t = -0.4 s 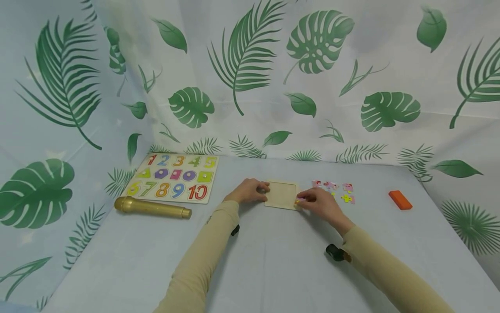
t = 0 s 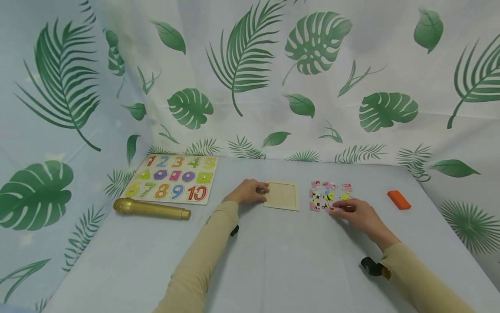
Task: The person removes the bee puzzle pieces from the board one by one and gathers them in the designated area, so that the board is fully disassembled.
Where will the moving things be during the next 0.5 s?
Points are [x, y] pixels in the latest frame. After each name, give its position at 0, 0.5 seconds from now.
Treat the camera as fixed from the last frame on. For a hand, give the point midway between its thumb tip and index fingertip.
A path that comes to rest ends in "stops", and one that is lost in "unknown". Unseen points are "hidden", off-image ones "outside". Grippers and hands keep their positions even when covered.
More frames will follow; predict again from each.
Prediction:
small pink jigsaw piece: [334, 208] [347, 210]
right hand: [339, 209] [352, 211]

